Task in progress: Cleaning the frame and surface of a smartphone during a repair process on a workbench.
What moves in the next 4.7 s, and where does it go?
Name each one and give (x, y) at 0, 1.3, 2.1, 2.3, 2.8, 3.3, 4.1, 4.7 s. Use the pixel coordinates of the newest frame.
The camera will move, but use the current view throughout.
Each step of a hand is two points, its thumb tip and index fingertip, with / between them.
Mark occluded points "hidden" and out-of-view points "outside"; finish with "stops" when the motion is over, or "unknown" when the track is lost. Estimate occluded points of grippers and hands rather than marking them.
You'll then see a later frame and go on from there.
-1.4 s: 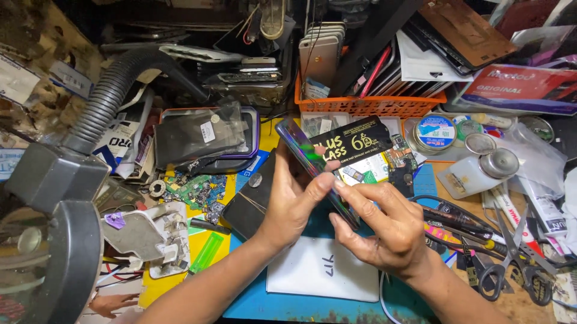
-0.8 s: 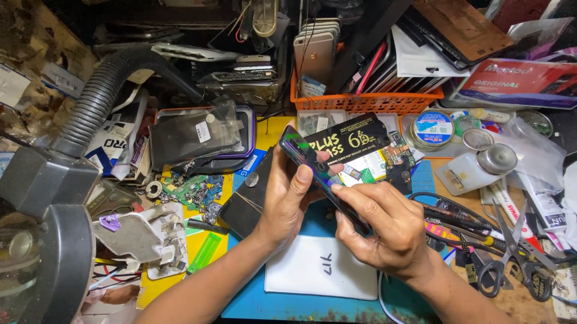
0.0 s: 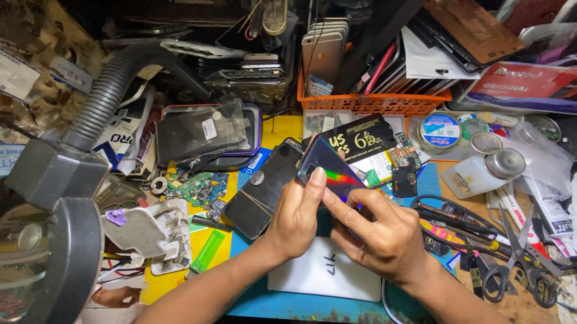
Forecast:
smartphone body with orange flex cable: (332, 184) (342, 198) (330, 188) (327, 187) (341, 199) (339, 204) (351, 217) (350, 211)
phone back cover with dotted inner pad: (334, 182) (348, 197) (334, 187) (333, 187) (344, 197) (340, 202) (352, 211) (352, 206)
left hand: (321, 173)/(332, 196) (318, 169)/(338, 163) (329, 183)/(323, 155) (329, 182)/(322, 156) (344, 197)/(340, 172) (339, 191)/(363, 165) (367, 228)/(381, 223) (363, 220)/(374, 217)
right hand: (338, 216)/(325, 195) (355, 210)/(364, 204) (352, 213)/(353, 206) (352, 214)/(354, 205) (358, 209)/(363, 199) (360, 195)/(370, 176) (368, 207)/(368, 200) (369, 207)/(366, 193)

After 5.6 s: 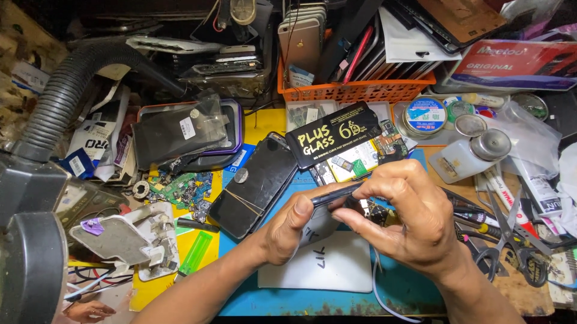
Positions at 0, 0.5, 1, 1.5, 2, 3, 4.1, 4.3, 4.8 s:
smartphone body with orange flex cable: (326, 200) (324, 204) (304, 195) (300, 200) (309, 223) (315, 225) (320, 252) stops
phone back cover with dotted inner pad: (338, 193) (339, 195) (343, 226) (390, 185) (422, 124) (390, 123) (369, 130) (364, 135) (279, 143)
left hand: (310, 201)/(363, 183) (303, 197)/(360, 188) (267, 147)/(334, 153) (290, 147)/(329, 170) (333, 203)/(334, 211) (330, 207)/(327, 210) (347, 239)/(348, 209) (354, 253)/(362, 203) (323, 186)/(317, 196)
right hand: (338, 210)/(362, 191) (338, 211)/(365, 199) (371, 228)/(368, 212) (425, 193)/(439, 186) (425, 199)/(432, 201) (404, 162)/(400, 173) (385, 170)/(393, 178) (383, 179)/(394, 185) (390, 185)/(401, 164)

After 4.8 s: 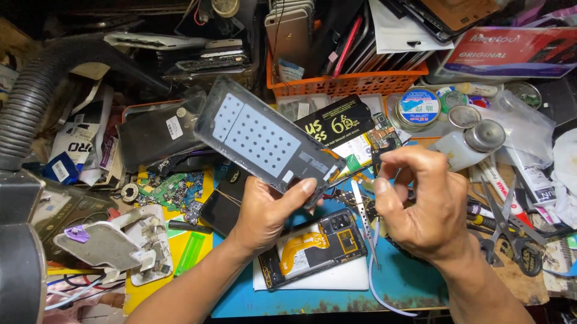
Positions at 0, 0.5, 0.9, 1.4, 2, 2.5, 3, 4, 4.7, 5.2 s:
phone back cover with dotted inner pad: (268, 140) (248, 165) (245, 170) (251, 171) (306, 208) (313, 228) (316, 238) (320, 236) (320, 235) (329, 236)
left hand: (314, 183)/(308, 194) (307, 178)/(306, 175) (305, 175)/(304, 176) (302, 177)/(310, 187) (334, 196)/(337, 166) (325, 189)/(335, 184) (324, 187)/(332, 185) (324, 190)/(332, 189) (326, 191)/(328, 194) (324, 190)/(338, 187)
right hand: (382, 180)/(393, 158) (361, 168)/(354, 142) (335, 191)/(319, 172) (336, 186)/(322, 168) (374, 184)/(374, 189) (352, 190)/(346, 189) (344, 190)/(347, 192) (346, 190)/(347, 194) (345, 190)/(347, 196) (347, 185)/(348, 189)

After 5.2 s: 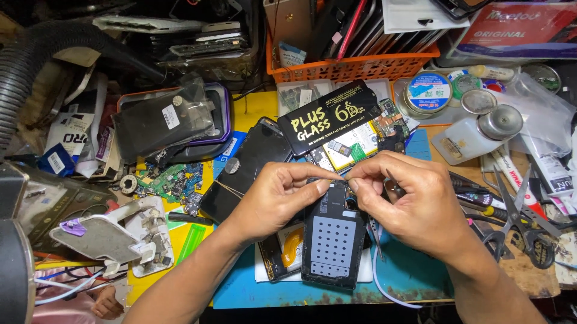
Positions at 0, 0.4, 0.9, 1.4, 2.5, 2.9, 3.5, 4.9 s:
phone back cover with dotted inner pad: (334, 235) (334, 236) (331, 234) (330, 234) (325, 232) (328, 230) (327, 227) (313, 223)
left hand: (328, 186)/(342, 182) (329, 189)/(340, 185) (332, 188)/(339, 188) (333, 187)/(336, 189) (332, 184)/(331, 187) (333, 184)/(332, 184) (326, 183)/(338, 179) (319, 180)/(330, 177)
right hand: (352, 181)/(353, 185) (353, 185)/(353, 187) (351, 186)/(353, 190) (351, 183)/(351, 188) (349, 183)/(345, 184) (347, 180)/(344, 179) (351, 174)/(347, 174) (403, 140)/(401, 147)

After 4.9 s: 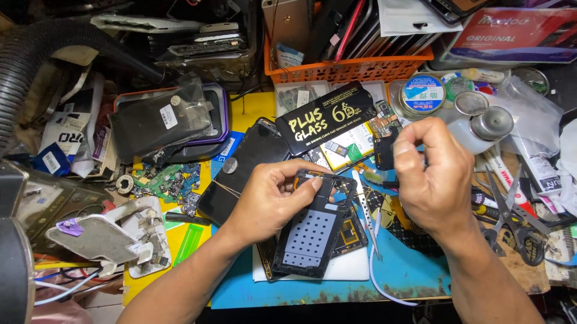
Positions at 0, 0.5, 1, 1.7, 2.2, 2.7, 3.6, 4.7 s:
left hand: (319, 184)/(329, 181) (325, 182)/(333, 183) (322, 183)/(336, 179) (323, 181)/(331, 174) (322, 180)/(330, 176) (321, 181)/(331, 182) (313, 169)/(323, 169) (312, 171)/(322, 169)
right hand: (401, 145)/(399, 151) (340, 182)/(346, 172) (352, 170)/(346, 158) (349, 175)/(340, 164) (348, 178)/(335, 173) (341, 178)/(337, 178) (347, 172)/(339, 166) (346, 173)/(338, 169)

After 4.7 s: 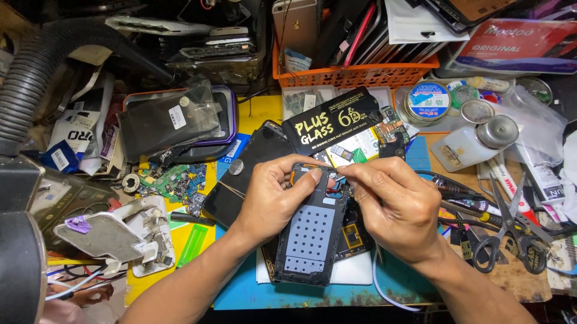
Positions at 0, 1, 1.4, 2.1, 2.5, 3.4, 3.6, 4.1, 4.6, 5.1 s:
left hand: (319, 171)/(329, 169) (328, 181)/(337, 189) (327, 182)/(338, 191) (327, 177)/(336, 187) (322, 172)/(333, 179) (324, 178)/(334, 186) (324, 177)/(334, 187) (325, 176)/(334, 186) stops
right hand: (354, 174)/(346, 169) (359, 182)/(340, 175) (351, 180)/(339, 180) (346, 178)/(339, 173) (348, 179)/(338, 175) (348, 179)/(336, 174) (349, 177)/(336, 173) (345, 177)/(337, 172) (349, 176)/(340, 161) (347, 177)/(335, 169)

